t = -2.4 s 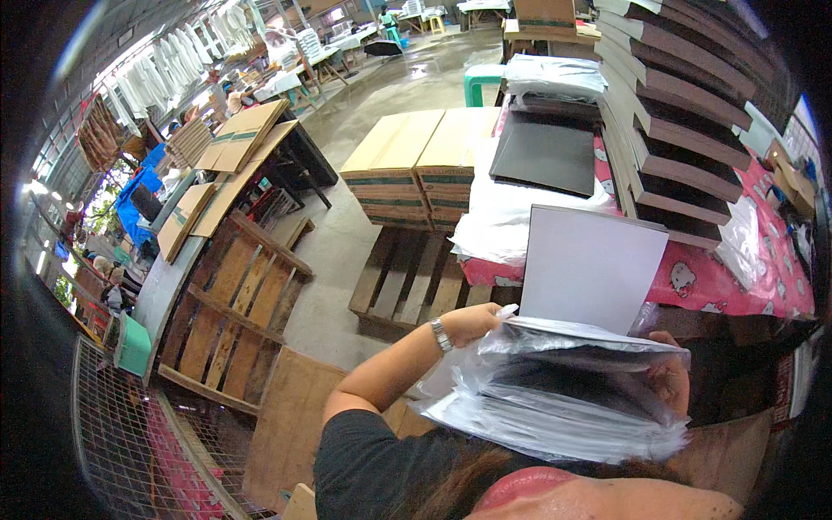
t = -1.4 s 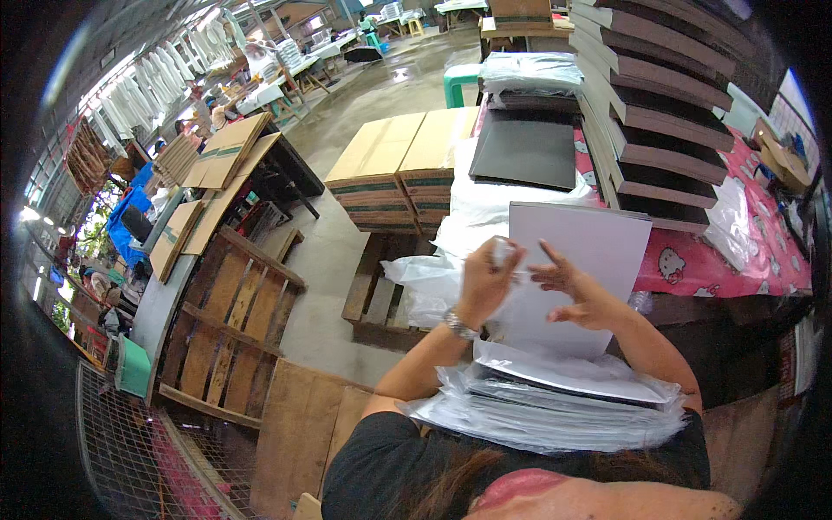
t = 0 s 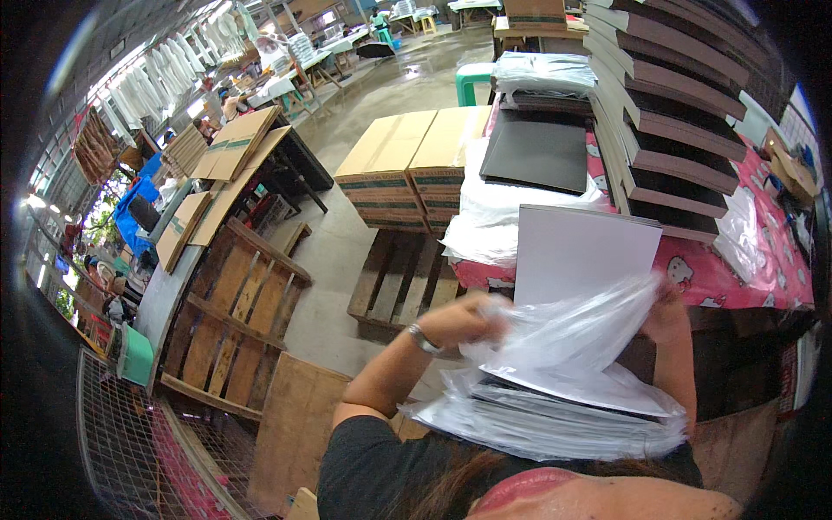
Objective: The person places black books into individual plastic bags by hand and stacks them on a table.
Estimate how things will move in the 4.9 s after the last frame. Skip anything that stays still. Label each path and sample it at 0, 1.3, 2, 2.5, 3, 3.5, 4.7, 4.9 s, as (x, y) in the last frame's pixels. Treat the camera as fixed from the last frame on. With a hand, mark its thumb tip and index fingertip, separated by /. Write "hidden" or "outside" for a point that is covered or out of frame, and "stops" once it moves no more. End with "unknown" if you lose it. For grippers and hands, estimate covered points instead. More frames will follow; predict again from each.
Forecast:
bunch of clear plastic bags: (501, 338) (499, 305) (488, 331) (490, 325) (492, 318) (539, 298) (519, 327) (511, 333)
thin white-faced book: (581, 266) (578, 286) (578, 335) (584, 355) (560, 377) (560, 377) hidden hidden
clear plastic bag: (578, 325) (584, 243) (578, 335) (584, 355) (560, 374) (560, 374) hidden hidden
clear plastic bag: hidden hidden hidden hidden hidden (568, 285) (575, 315) (576, 318)
left hand: (494, 337)/(513, 325) (516, 235)/(508, 214) (512, 311)/(505, 314) (496, 335)/(498, 340) (545, 306)/(555, 292) (548, 286)/(549, 279) (520, 310)/(530, 303) (511, 338)/(524, 327)
right hand: (646, 310)/(635, 301) (655, 258)/(659, 223) (667, 341)/(661, 318) (623, 353)/(625, 343) (563, 328)/(565, 281) (582, 269)/(585, 270) (628, 287)/(621, 291) (649, 301)/(639, 293)

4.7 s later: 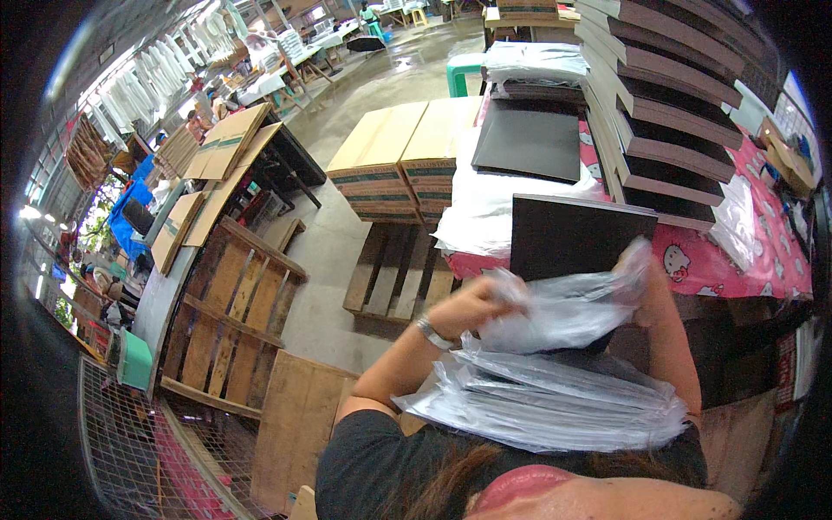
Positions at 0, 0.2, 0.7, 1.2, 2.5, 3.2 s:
bunch of clear plastic bags: (514, 318) (506, 325) (528, 337) (501, 287) (440, 326) (533, 294)
thin black book: (577, 253) (577, 253) (577, 253) (578, 279) (570, 337) (570, 372)
clear plastic bag: (569, 305) (570, 309) (586, 310) (581, 242) (570, 335) (570, 372)
left hand: (514, 301)/(524, 294) (505, 330)/(518, 319) (506, 335)/(513, 325) (509, 222)/(503, 200) (425, 295)/(428, 288) (543, 283)/(553, 254)
right hand: (623, 276)/(617, 280) (645, 290)/(634, 282) (643, 269)/(635, 258) (646, 240)/(648, 202) (629, 350)/(611, 344) (575, 272)/(571, 238)

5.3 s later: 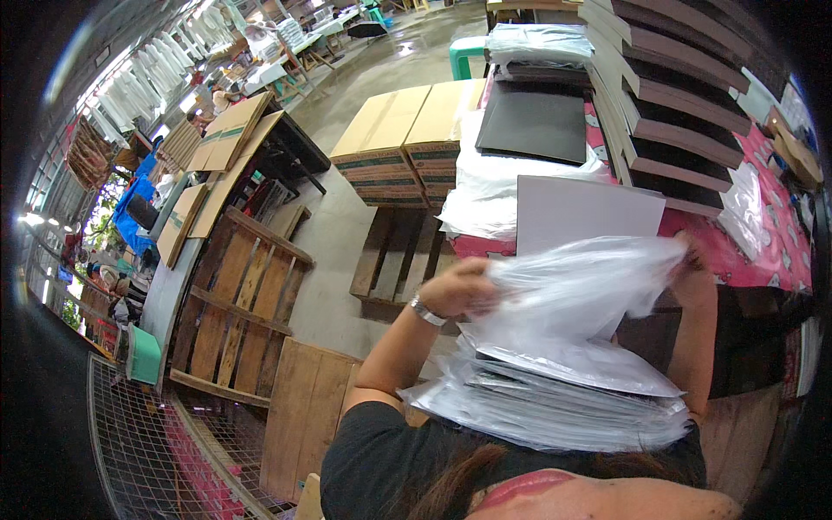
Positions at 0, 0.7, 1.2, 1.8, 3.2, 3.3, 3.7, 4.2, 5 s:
bunch of clear plastic bags: (514, 312) hidden hidden hidden (524, 302) (534, 259) (547, 247) (574, 279) (541, 291)
thin white-faced book: (585, 234) (586, 261) (570, 300) (572, 284) (564, 376) (564, 376) hidden hidden hidden
clear plastic bag: (585, 279) (585, 238) (569, 292) (572, 279) (564, 374) (564, 374) hidden hidden hidden
left hand: (488, 294)/(510, 283) (507, 231)/(505, 191) (501, 261)/(504, 264) (485, 329)/(487, 329) (472, 277)/(477, 247) (470, 210)/(480, 194) (561, 196)/(558, 183) (548, 235)/(547, 229) (528, 240)/(537, 249)
right hand: (659, 274)/(660, 245) (658, 253)/(660, 216) (646, 290)/(639, 276) (669, 286)/(650, 273) (563, 277)/(545, 274) (575, 225)/(559, 231) (587, 218)/(577, 222) (595, 220)/(603, 219) (584, 272)/(584, 281)

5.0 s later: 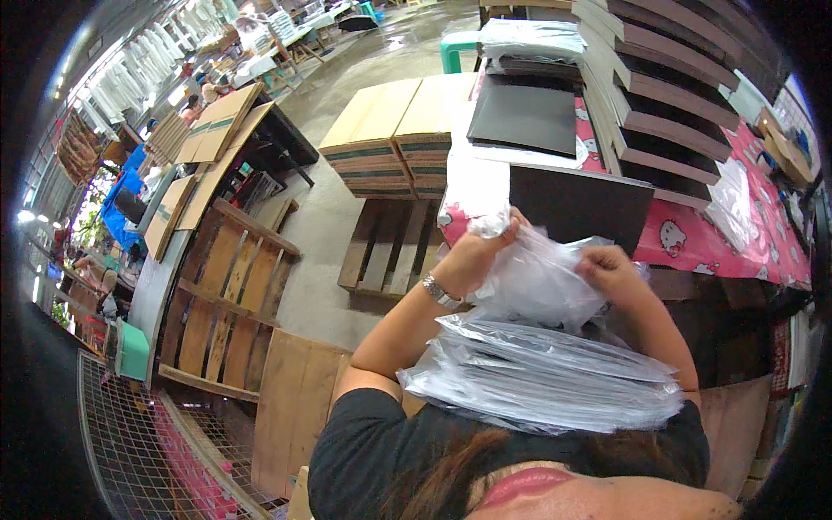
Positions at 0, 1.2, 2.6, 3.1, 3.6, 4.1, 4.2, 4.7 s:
bunch of clear plastic bags: (536, 276) (473, 299) (524, 272) (416, 270) (430, 291) (485, 247) (526, 246) (538, 259)
thin black book: (576, 221) (576, 221) (597, 240) (562, 292) (573, 330) (566, 342) stops
clear plastic bag: (553, 276) (562, 297) (594, 237) (567, 293) (572, 330) (566, 342) stops
left hand: (524, 224)/(531, 233) (476, 309)/(476, 296) (494, 223)/(495, 186) (487, 290)/(491, 290) (395, 253)/(395, 260) (521, 220)/(521, 190) (528, 212)/(526, 181) (534, 221)/(531, 209)
right hand: (578, 258)/(578, 267) (640, 277)/(628, 273) (653, 249)/(653, 217) (624, 316)/(614, 310) (614, 321)/(590, 320) (542, 222)/(538, 183) (556, 209)/(552, 173) (566, 188)/(562, 190)

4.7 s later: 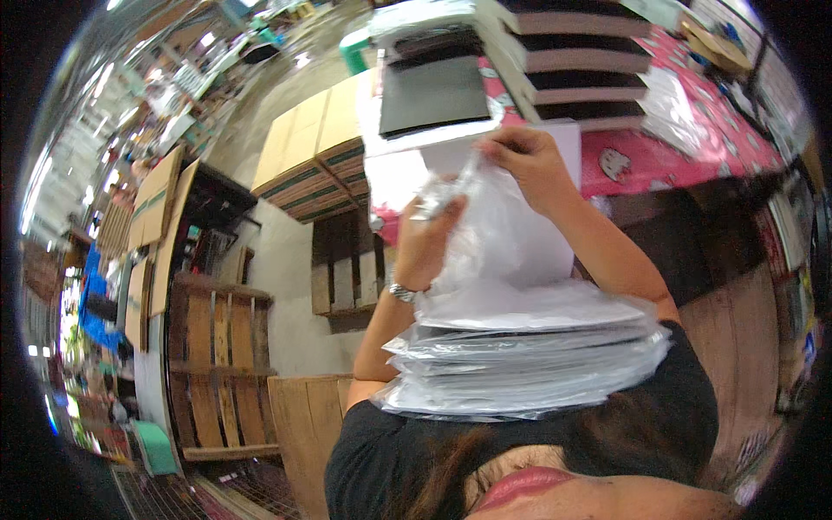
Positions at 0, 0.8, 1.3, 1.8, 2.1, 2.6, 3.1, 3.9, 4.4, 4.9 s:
bunch of clear plastic bags: (478, 234) (474, 274) (439, 272) (444, 256) (408, 276) (384, 269) (360, 262) (499, 234) (496, 220) (489, 235)
thin white-faced book: (520, 208) (520, 208) (520, 208) (515, 225) (510, 243) (540, 293) (536, 293) (529, 306) hidden hidden
clear plastic bag: (487, 221) (529, 228) (495, 205) (512, 209) (506, 228) (539, 293) (535, 293) (529, 306) hidden hidden
left hand: (461, 198)/(456, 186) (448, 275)/(457, 263) (408, 215)/(421, 209) (445, 205)/(431, 169) (431, 214)/(424, 216) (472, 290)/(473, 295) (355, 226)/(350, 217) (470, 195)/(461, 187) (469, 190)/(465, 179) (462, 177)/(461, 173)
right hand: (486, 153)/(482, 156) (571, 197)/(566, 191) (605, 165)/(595, 146) (612, 191)/(599, 161) (606, 198)/(599, 187) (582, 261)/(581, 258) (539, 291)/(533, 282) (483, 186)/(480, 174) (497, 165)/(494, 140) (493, 179)/(492, 117)

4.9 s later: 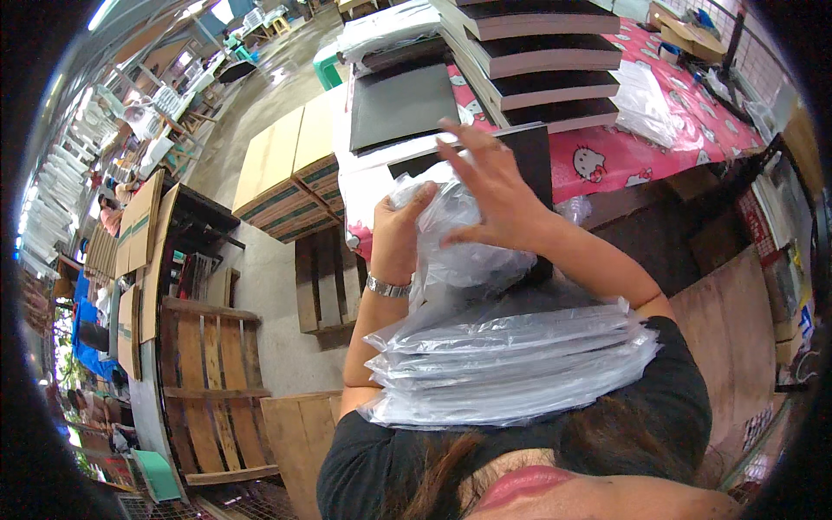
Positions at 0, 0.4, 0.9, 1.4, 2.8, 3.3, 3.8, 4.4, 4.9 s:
bunch of clear plastic bags: (462, 247) (456, 244) (470, 246) (473, 236) (463, 255) (400, 309) (431, 284) (413, 260) (419, 265)
thin black book: (501, 182) (501, 182) (501, 182) (501, 182) (501, 182) (501, 182) (501, 182) (501, 182) (536, 240)
clear plastic bag: hidden hidden hidden (479, 223) (477, 239) (478, 281) (484, 246) (480, 188) (488, 214)
left hand: (429, 191)/(430, 187) (367, 178)/(411, 179) (427, 191)/(422, 185) (431, 194)/(434, 184) (452, 215)/(446, 210) (384, 268)/(402, 267) (405, 307)/(424, 280) (357, 207)/(374, 192) (382, 237)/(384, 214)
right hand: (461, 191)/(455, 128) (466, 195)/(469, 188) (460, 168)/(457, 149) (459, 163)/(461, 162) (466, 166)/(465, 173) (563, 265)/(543, 262) (558, 205)/(550, 194) (567, 154)/(555, 141) (570, 196)/(563, 176)

